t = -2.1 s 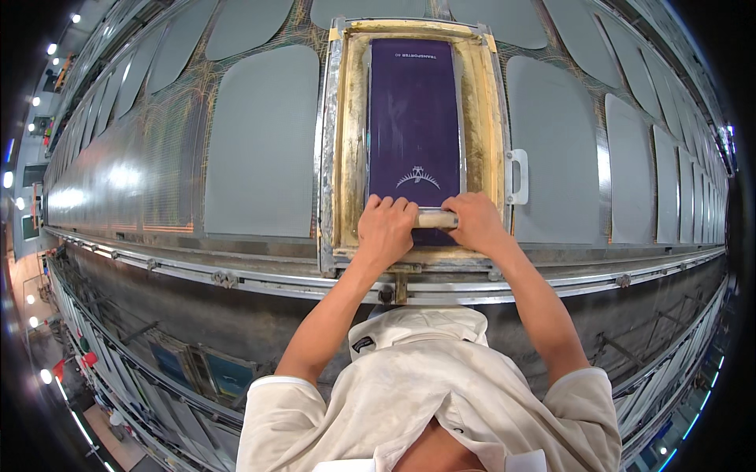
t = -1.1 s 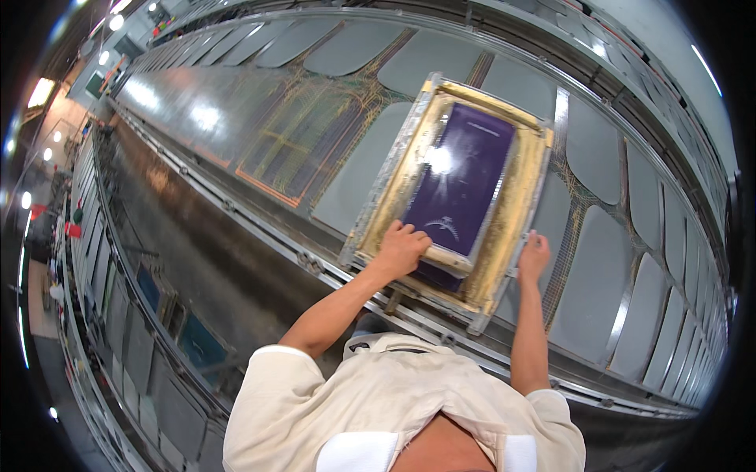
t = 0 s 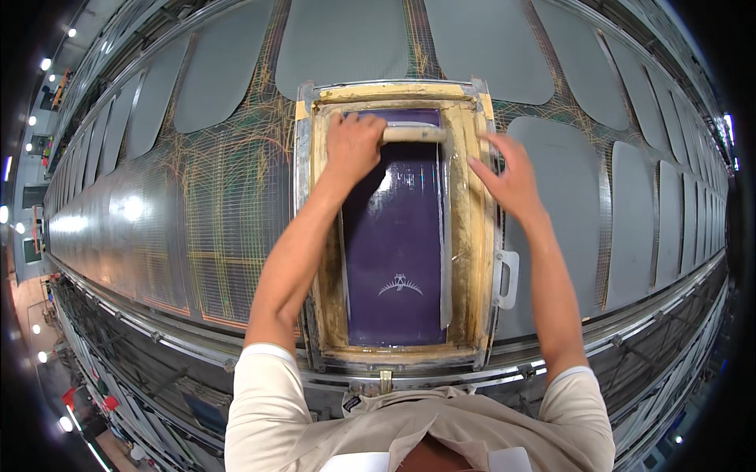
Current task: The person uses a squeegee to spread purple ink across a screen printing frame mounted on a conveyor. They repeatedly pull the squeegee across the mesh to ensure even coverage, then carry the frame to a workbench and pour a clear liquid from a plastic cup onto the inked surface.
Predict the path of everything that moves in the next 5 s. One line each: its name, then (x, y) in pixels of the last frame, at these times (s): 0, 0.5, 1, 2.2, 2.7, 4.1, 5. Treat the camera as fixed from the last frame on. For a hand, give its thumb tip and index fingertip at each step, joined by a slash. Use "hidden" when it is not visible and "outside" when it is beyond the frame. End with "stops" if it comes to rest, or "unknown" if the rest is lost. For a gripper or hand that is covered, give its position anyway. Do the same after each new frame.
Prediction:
wooden-handled squeegee: (399, 132) (394, 127) (406, 321) (400, 187) (401, 100) (398, 343) (401, 107)
left hand: (373, 140)/(381, 129) (386, 137)/(377, 126) (388, 328)/(393, 321) (372, 193)/(388, 180) (390, 109)/(385, 94) (379, 349)/(390, 343) (388, 121)/(383, 103)
right hand: (473, 161)/(483, 136) (421, 142)/(425, 126) (429, 334)/(431, 314) (503, 229)/(509, 221) (420, 114)/(426, 98) (508, 228)/(511, 226) (511, 245)/(514, 245)

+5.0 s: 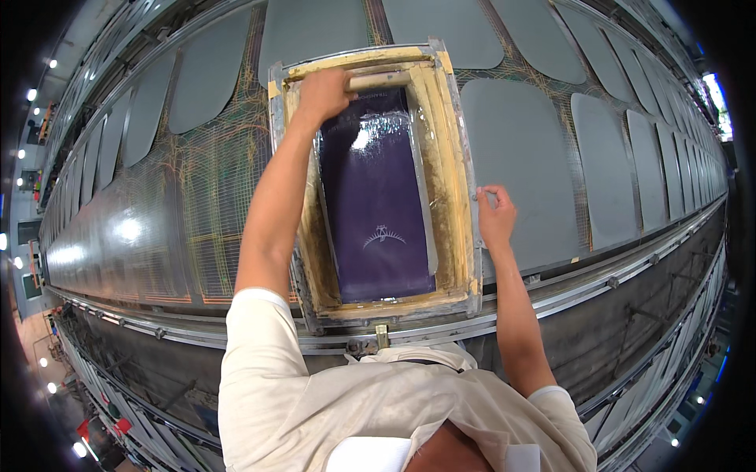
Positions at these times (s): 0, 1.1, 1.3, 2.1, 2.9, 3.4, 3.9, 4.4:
screen printing frame with purple mesh: (376, 189) (344, 160) (244, 198) (105, 338) (86, 326) (76, 317) (66, 306) (62, 300)
wooden-handled squeegee: (364, 83) (297, 264) (216, 308) (129, 394) (73, 349) (61, 324) (65, 326) (59, 312)
left hand: (353, 95)/(348, 81) (280, 273)/(299, 261) (207, 323)/(224, 301) (130, 402)/(130, 391) (73, 346)/(76, 350) (64, 328)/(61, 326) (67, 329)/(64, 326) (60, 314)/(59, 312)
right hand: (481, 189)/(484, 190) (484, 155)/(492, 154) (343, 194)/(375, 172) (101, 325)/(100, 325) (84, 328)/(81, 318) (69, 313)/(68, 309) (58, 301)/(58, 300) (54, 295)/(55, 293)

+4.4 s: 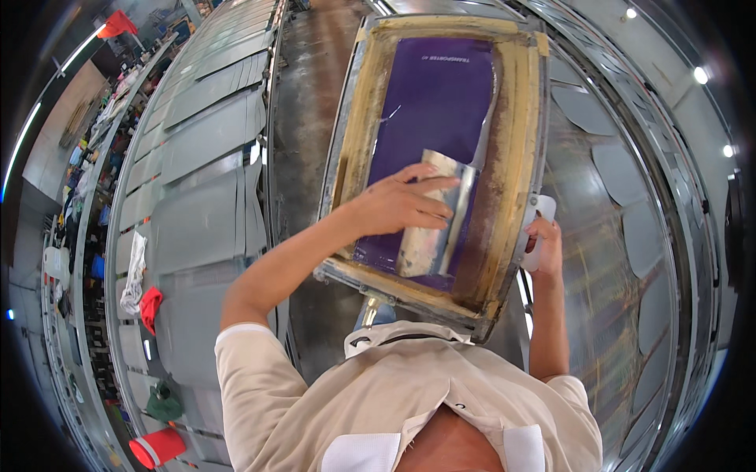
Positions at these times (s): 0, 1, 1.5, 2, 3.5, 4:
screen printing frame with purple mesh: (431, 162) (371, 10) outside outside outside outside
wooden-handled squeegee: (435, 215) (338, 15) outside (312, 4) outside outside
left hand: (420, 220)/(439, 226) (339, 23)/(334, 23) outside (307, 1)/(309, 7) outside outside
right hand: (527, 225)/(522, 213) (410, 24)/(410, 22) (390, 1)/(389, 1) outside (334, 3)/(335, 5) outside

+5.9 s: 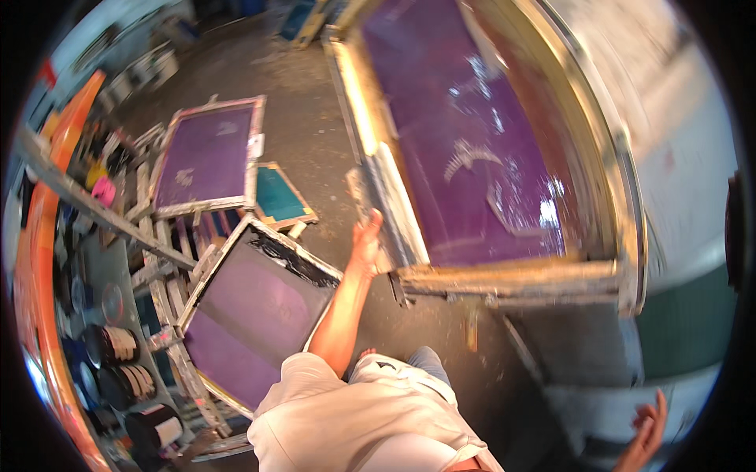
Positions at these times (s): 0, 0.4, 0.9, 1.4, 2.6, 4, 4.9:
screen printing frame with purple mesh: (472, 130) (389, 93) (328, 59) (257, 35) (130, 81) (114, 104) (118, 102)
wooden-handled squeegee: (384, 212) (350, 156) (307, 93) (244, 60) (135, 95) stops
left hand: (366, 215)/(380, 212) (351, 157)/(345, 158) (309, 92)/(305, 96) (245, 59)/(242, 63) (134, 93)/(134, 99) stops
right hand: (648, 381)/(653, 358) (502, 126)/(496, 131) (393, 52)/(396, 64) (300, 19)/(307, 26) (144, 61)/(151, 61) (120, 87)/(121, 92) (129, 83)/(132, 84)

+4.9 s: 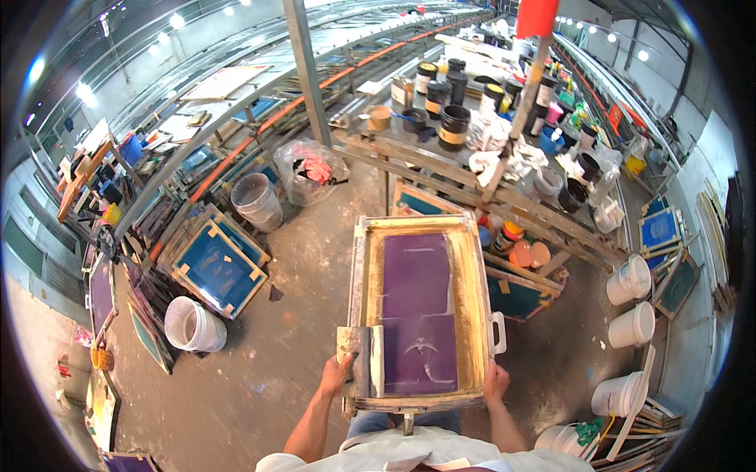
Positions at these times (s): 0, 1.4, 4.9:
screen printing frame with purple mesh: (418, 313) (400, 253) (394, 249)
wooden-handled squeegee: (360, 361) (338, 231) (336, 235)
left hand: (353, 353)/(356, 353) (344, 237)/(341, 249) (525, 219)/(513, 205)
right hand: (493, 361)/(492, 370) (409, 342)/(410, 346) (715, 231)/(724, 212)

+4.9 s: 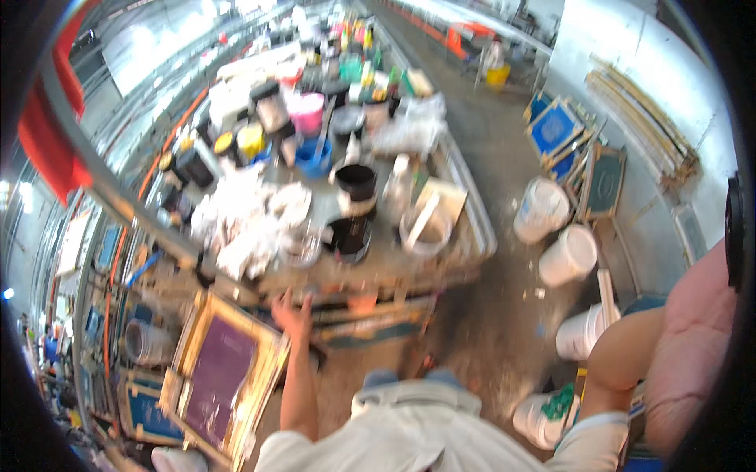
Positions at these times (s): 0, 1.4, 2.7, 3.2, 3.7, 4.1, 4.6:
left hand: (310, 297)/(290, 289) (396, 306)/(382, 304) (424, 303)/(394, 302) (428, 458)/(429, 462) outside outside unknown

